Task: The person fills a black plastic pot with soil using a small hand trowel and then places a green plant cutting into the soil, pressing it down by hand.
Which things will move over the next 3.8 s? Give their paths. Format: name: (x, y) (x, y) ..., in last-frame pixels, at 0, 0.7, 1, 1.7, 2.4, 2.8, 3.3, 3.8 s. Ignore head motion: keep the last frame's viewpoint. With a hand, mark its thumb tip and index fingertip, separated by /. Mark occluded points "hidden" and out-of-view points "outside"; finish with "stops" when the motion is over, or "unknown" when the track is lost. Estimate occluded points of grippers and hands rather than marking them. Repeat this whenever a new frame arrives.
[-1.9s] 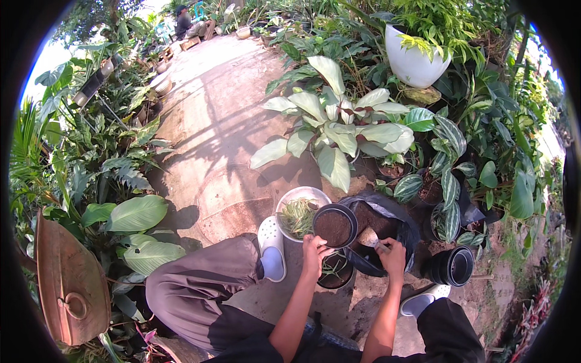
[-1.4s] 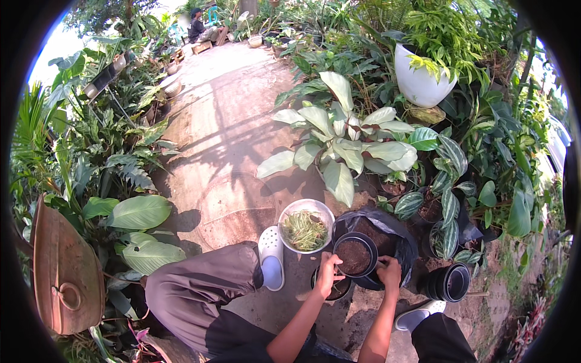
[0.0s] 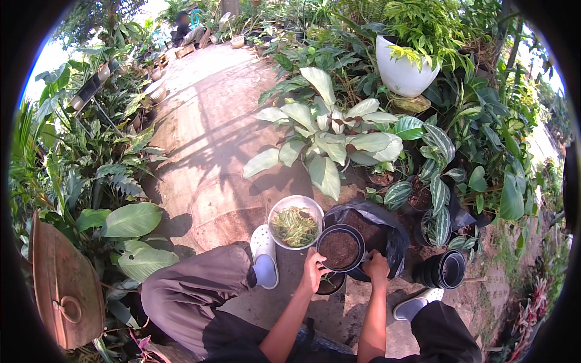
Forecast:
black plastic pot with soil: (340, 248) (334, 246) (334, 248) (333, 246) (333, 245) (328, 244) (327, 243) (340, 248)
small metal hand trowel: (368, 257) (364, 254) (363, 249) (369, 251) (375, 245) (379, 242) (389, 237) (361, 253)
left hand: (322, 257)/(321, 249) (316, 258)/(316, 246) (318, 258)/(317, 251) (317, 257)/(316, 250) (316, 256)/(313, 252) (313, 255)/(311, 251) (312, 256)/(309, 252) (323, 259)/(321, 251)
right hand: (366, 262)/(369, 257) (362, 258)/(365, 254) (361, 256)/(364, 251) (366, 254)/(370, 250) (373, 249)/(378, 246) (379, 248)/(384, 245) (388, 247)/(392, 244) (363, 262)/(366, 256)

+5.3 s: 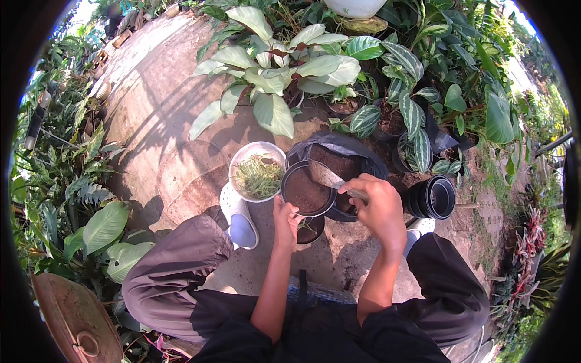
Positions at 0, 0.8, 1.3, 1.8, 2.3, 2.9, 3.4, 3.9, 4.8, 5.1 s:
black plastic pot with soil: (309, 189) (291, 183) (292, 184) (293, 183) (294, 185) (311, 189) (319, 192) (305, 186) (306, 185) (303, 182)
small metal hand trowel: (334, 181) (339, 194) (330, 189) (342, 185) (350, 176) (338, 202) (346, 194) (337, 182) (326, 173) (324, 171)
left hand: (294, 206)/(288, 198) (279, 202)/(280, 192) (281, 203)/(281, 192) (281, 202)/(278, 197) (284, 203)/(279, 200) (296, 205)/(289, 202) (304, 203)/(298, 205) (295, 204)/(289, 203) (295, 203)/(290, 198) (293, 204)/(293, 191)
right hand: (357, 201)/(349, 190) (345, 197)/(344, 194) (333, 194)/(334, 190) (343, 194)/(345, 187) (354, 189)/(356, 183) (349, 213)/(348, 207) (359, 210)/(359, 200) (352, 200)/(351, 189) (347, 194)/(340, 180) (343, 195)/(336, 181)

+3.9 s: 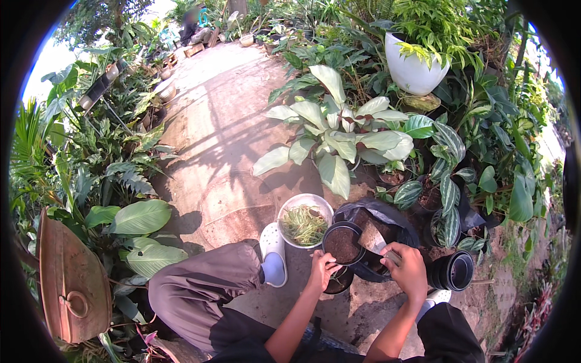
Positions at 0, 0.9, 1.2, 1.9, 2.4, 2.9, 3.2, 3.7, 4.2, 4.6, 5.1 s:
black plastic pot with soil: (344, 243) (346, 242) (343, 238) (335, 240) (335, 239) (325, 237) (330, 239) (328, 237) (330, 238) (327, 238) (334, 241)
small metal hand trowel: (377, 244) (370, 235) (369, 233) (388, 253) (367, 233) (372, 239) (377, 233) (378, 248) (362, 238) (371, 247) (385, 240)
left hand: (331, 257)/(326, 255) (332, 256)/(329, 250) (331, 256)/(332, 245) (322, 254)/(316, 252) (322, 253)/(317, 251) (313, 253)/(311, 244) (317, 253)/(318, 247) (314, 253)/(315, 247) (317, 254)/(318, 248) (317, 255)/(316, 250) (323, 256)/(320, 253)
right hand: (385, 262)/(386, 252) (383, 256)/(380, 243) (379, 256)/(377, 243) (391, 262)/(394, 258) (366, 240)/(370, 239) (372, 244)/(375, 246) (375, 237)/(379, 240) (377, 250)/(379, 253) (359, 238)/(368, 239) (367, 247)/(375, 249) (381, 246)/(389, 247)

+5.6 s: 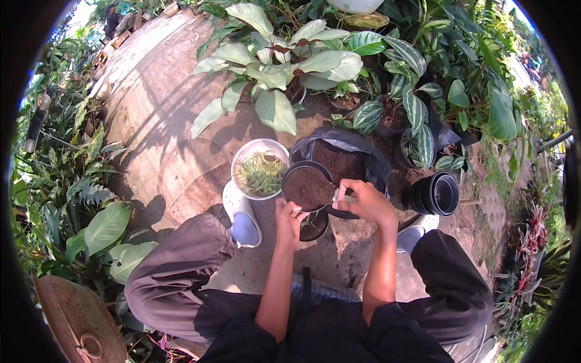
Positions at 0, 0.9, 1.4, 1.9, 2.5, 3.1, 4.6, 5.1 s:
black plastic pot with soil: (307, 186) (315, 190) (318, 190) (315, 189) (305, 187) (304, 185) (295, 184) (298, 185)
small metal hand trowel: (336, 195) (339, 193) (341, 194) (344, 196) (354, 186) (358, 190) (342, 183) (339, 188)
right hand: (337, 206)/(343, 199) (339, 204)/(349, 198) (342, 204)/(351, 198) (351, 209)/(358, 201) (361, 200)/(371, 195) (362, 203)/(369, 194) (341, 191)/(347, 186) (338, 196)/(344, 191)

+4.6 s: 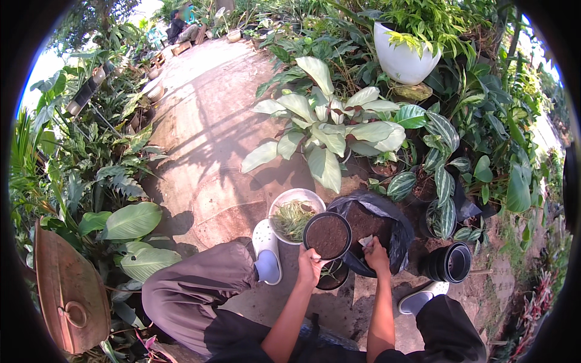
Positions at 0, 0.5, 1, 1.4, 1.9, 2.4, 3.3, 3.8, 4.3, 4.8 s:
small metal hand trowel: (367, 242) (364, 247) (362, 246) (372, 244) (384, 238) (383, 235) (371, 253) (383, 232) (365, 246) (363, 240)
right hand: (365, 250)/(371, 246) (362, 254)/(368, 250) (360, 254)/(366, 248) (372, 251)/(377, 248) (387, 247)/(392, 243) (386, 248)/(392, 246) (376, 266)/(382, 260) (386, 249)/(392, 243) (368, 254)/(369, 250) (361, 248)/(362, 246)

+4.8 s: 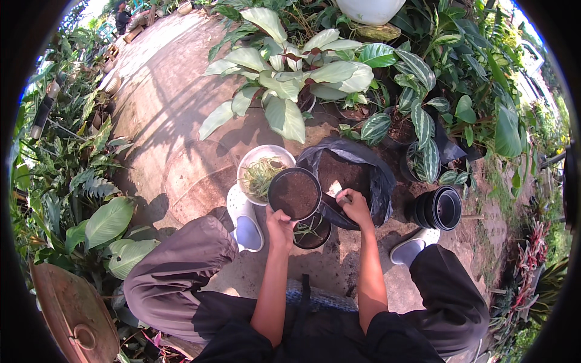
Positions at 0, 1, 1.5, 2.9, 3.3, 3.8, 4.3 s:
black plastic pot with soil: (294, 194) (303, 195) (313, 197) (274, 190) (247, 194) (232, 195) (232, 196)
small metal hand trowel: (338, 191) (336, 201) (326, 199) (344, 202) (333, 205) stops
left hand: (287, 217)/(280, 201) (293, 215)/(286, 205) (301, 215)/(295, 205) (263, 205)/(264, 198) (240, 210)/(241, 205) (231, 212)/(231, 208) (234, 214)/(231, 215)
right hand: (340, 200)/(340, 197) (351, 213)/(349, 208) (339, 210)/(339, 205) (352, 207)/(351, 204) (334, 182)/(342, 186) (285, 170)/(280, 164) (268, 164)/(268, 167)

